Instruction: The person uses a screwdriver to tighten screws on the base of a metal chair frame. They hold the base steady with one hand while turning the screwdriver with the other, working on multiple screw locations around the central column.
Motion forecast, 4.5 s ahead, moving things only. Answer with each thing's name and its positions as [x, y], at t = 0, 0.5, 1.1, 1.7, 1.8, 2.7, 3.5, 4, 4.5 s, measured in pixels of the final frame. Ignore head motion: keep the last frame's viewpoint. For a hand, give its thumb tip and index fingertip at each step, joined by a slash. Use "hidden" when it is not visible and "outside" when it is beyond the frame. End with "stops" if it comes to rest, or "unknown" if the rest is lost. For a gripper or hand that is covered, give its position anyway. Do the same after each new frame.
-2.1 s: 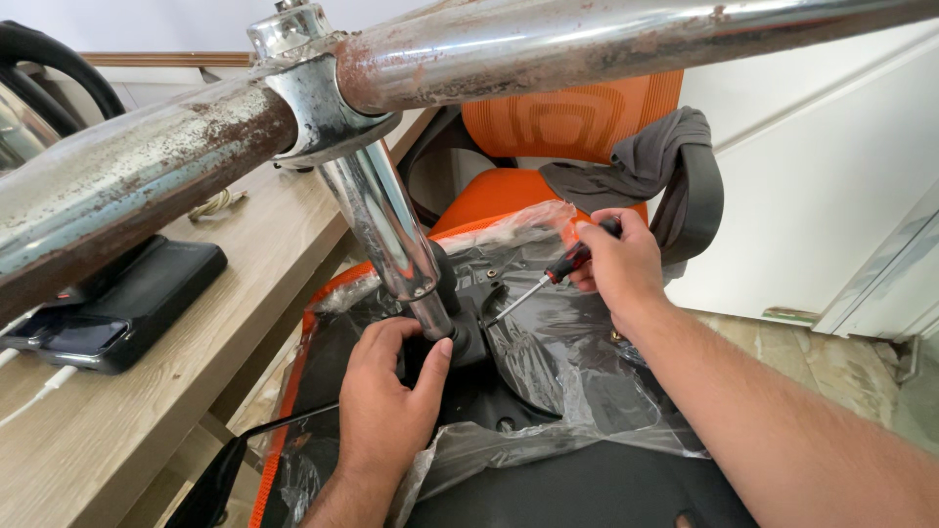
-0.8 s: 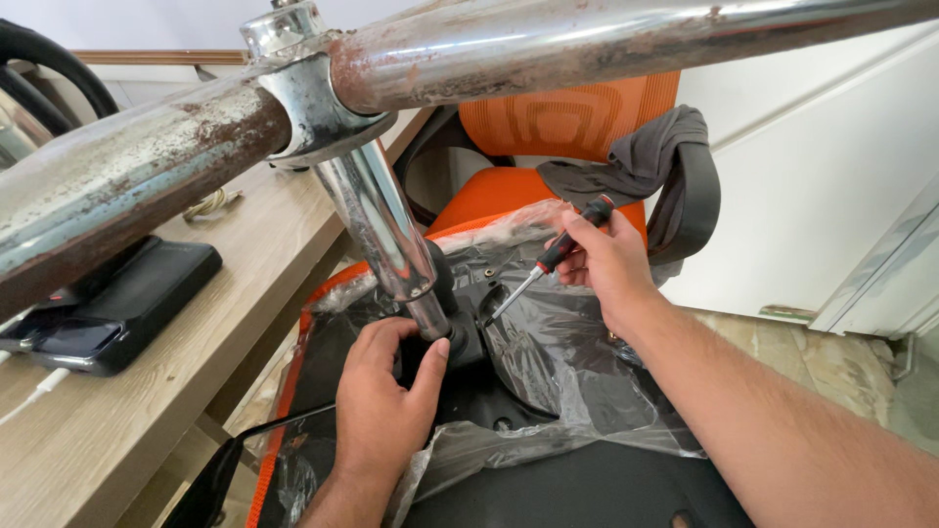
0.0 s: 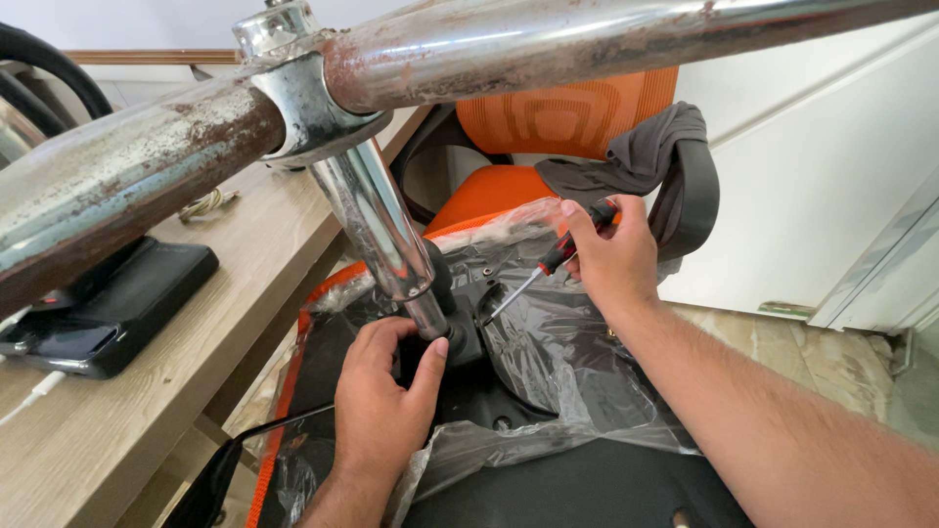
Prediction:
right hand: [569, 207]/[595, 212] [581, 210]/[585, 198] [577, 216]/[581, 206] [575, 217]/[586, 194] [573, 221]/[582, 202] [570, 212]/[564, 230] [559, 219]/[559, 232] [553, 222]/[549, 236] [542, 225]/[542, 233]

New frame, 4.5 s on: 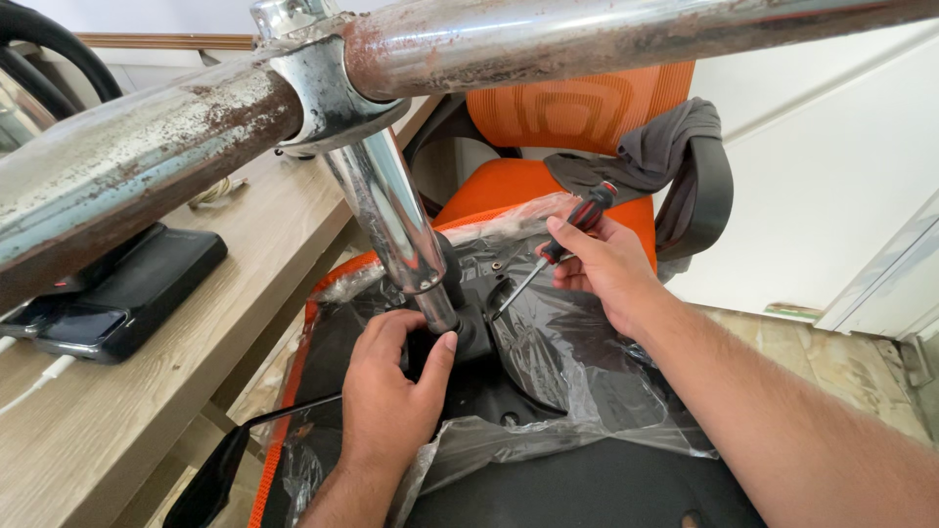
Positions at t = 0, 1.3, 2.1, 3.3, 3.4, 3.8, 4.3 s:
right hand: [557, 223]/[556, 231] [550, 236]/[607, 185] [585, 220]/[599, 209] [561, 213]/[567, 221] [555, 212]/[558, 213] [574, 212]/[593, 171] [564, 218]/[588, 191]

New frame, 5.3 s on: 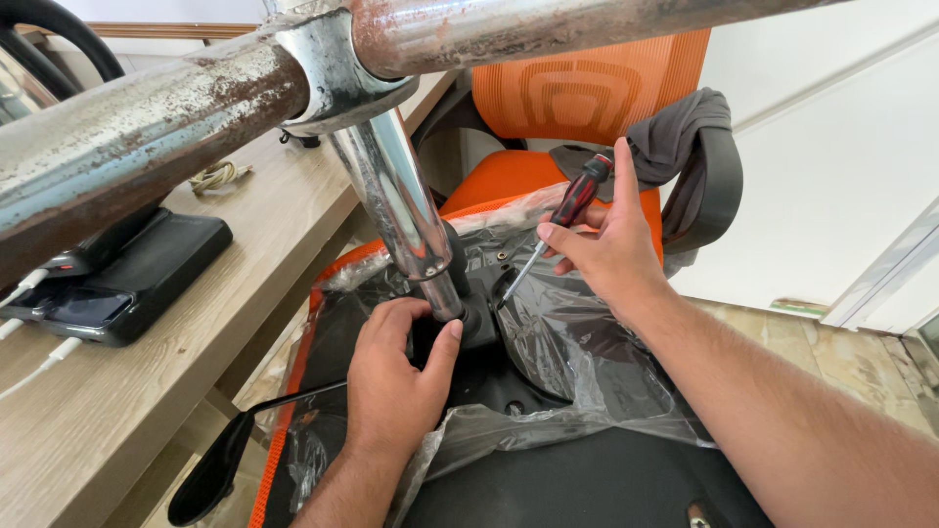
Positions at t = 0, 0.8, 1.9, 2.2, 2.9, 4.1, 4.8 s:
red and black screwdriver: [558, 226] [561, 239] [567, 245] [567, 247] [567, 241] [555, 228] [556, 227]
right hand: [550, 232]/[626, 149] [573, 218]/[608, 177] [579, 207]/[617, 186] [583, 208]/[617, 191] [584, 205]/[577, 212] [534, 253]/[530, 245] [557, 211]/[535, 244]

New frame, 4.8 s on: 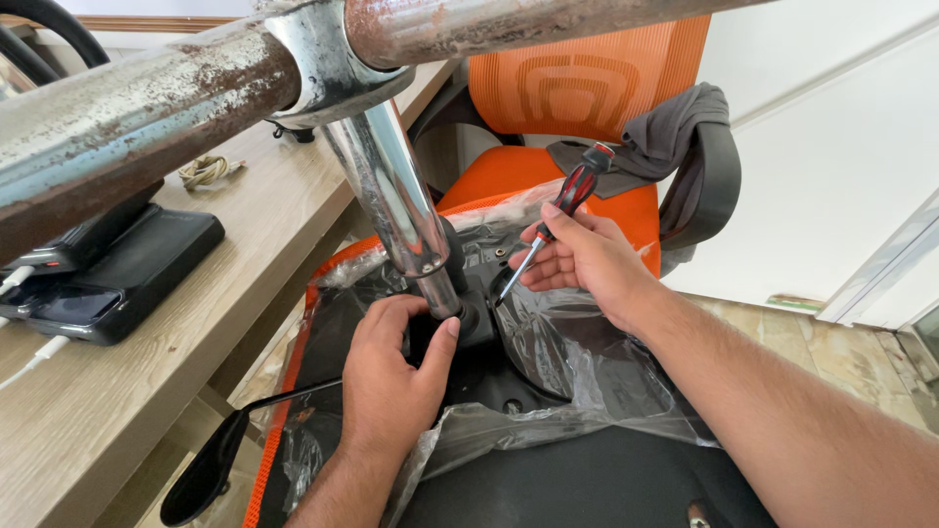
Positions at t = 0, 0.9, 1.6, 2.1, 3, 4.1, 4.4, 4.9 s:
red and black screwdriver: [553, 221] [552, 219] [552, 225] [555, 231] [565, 248] stops
right hand: [553, 205]/[532, 238] [537, 220]/[540, 218] [545, 225]/[548, 205] [561, 211]/[602, 164] [578, 227]/[609, 194] [554, 225]/[597, 196] [576, 217]/[603, 191] [575, 218]/[607, 187]

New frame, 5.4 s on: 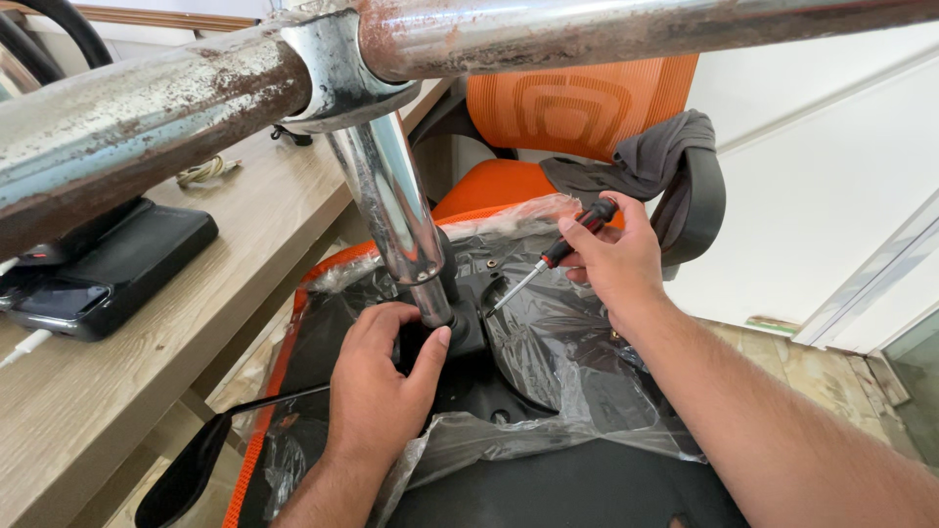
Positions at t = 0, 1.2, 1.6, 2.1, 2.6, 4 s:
right hand: [568, 225]/[600, 198] [590, 215]/[599, 207] [604, 201]/[597, 210] [611, 196]/[600, 217] [582, 196]/[570, 218] [558, 222]/[556, 222]

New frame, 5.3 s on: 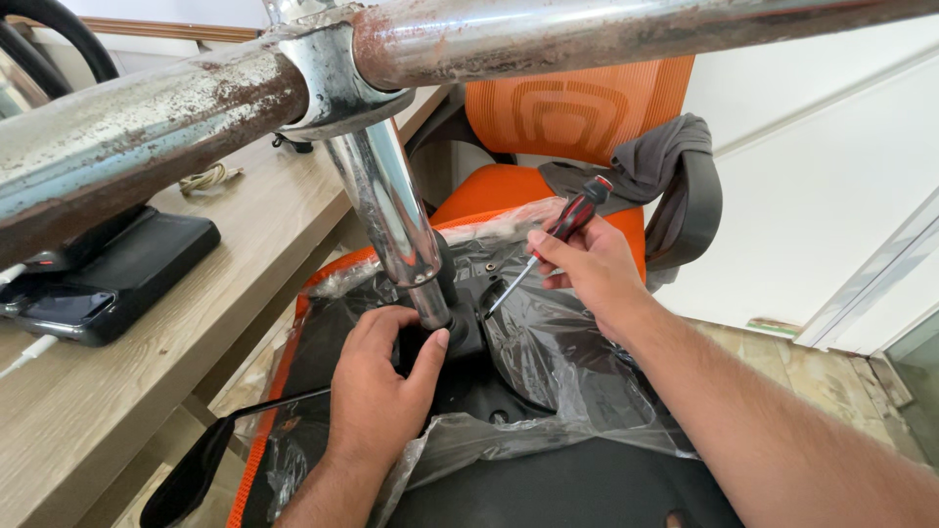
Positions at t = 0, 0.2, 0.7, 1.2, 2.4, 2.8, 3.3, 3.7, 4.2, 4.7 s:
red and black screwdriver: [549, 245] [550, 239] [542, 237] [521, 249] [502, 258] [482, 266] [491, 263] [508, 252] stops
left hand: [439, 334]/[416, 320] [438, 335]/[415, 320] [440, 335]/[417, 320] [440, 337]/[417, 321] [460, 355]/[417, 317] [444, 333]/[413, 314] stops
right hand: [535, 234]/[542, 233] [528, 240]/[531, 230] [507, 268]/[527, 256] [495, 279]/[497, 278] [491, 255]/[484, 260] [461, 287]/[468, 256] [478, 269]/[503, 214] [501, 240]/[526, 192] [520, 227]/[534, 183] [527, 228]/[530, 179]

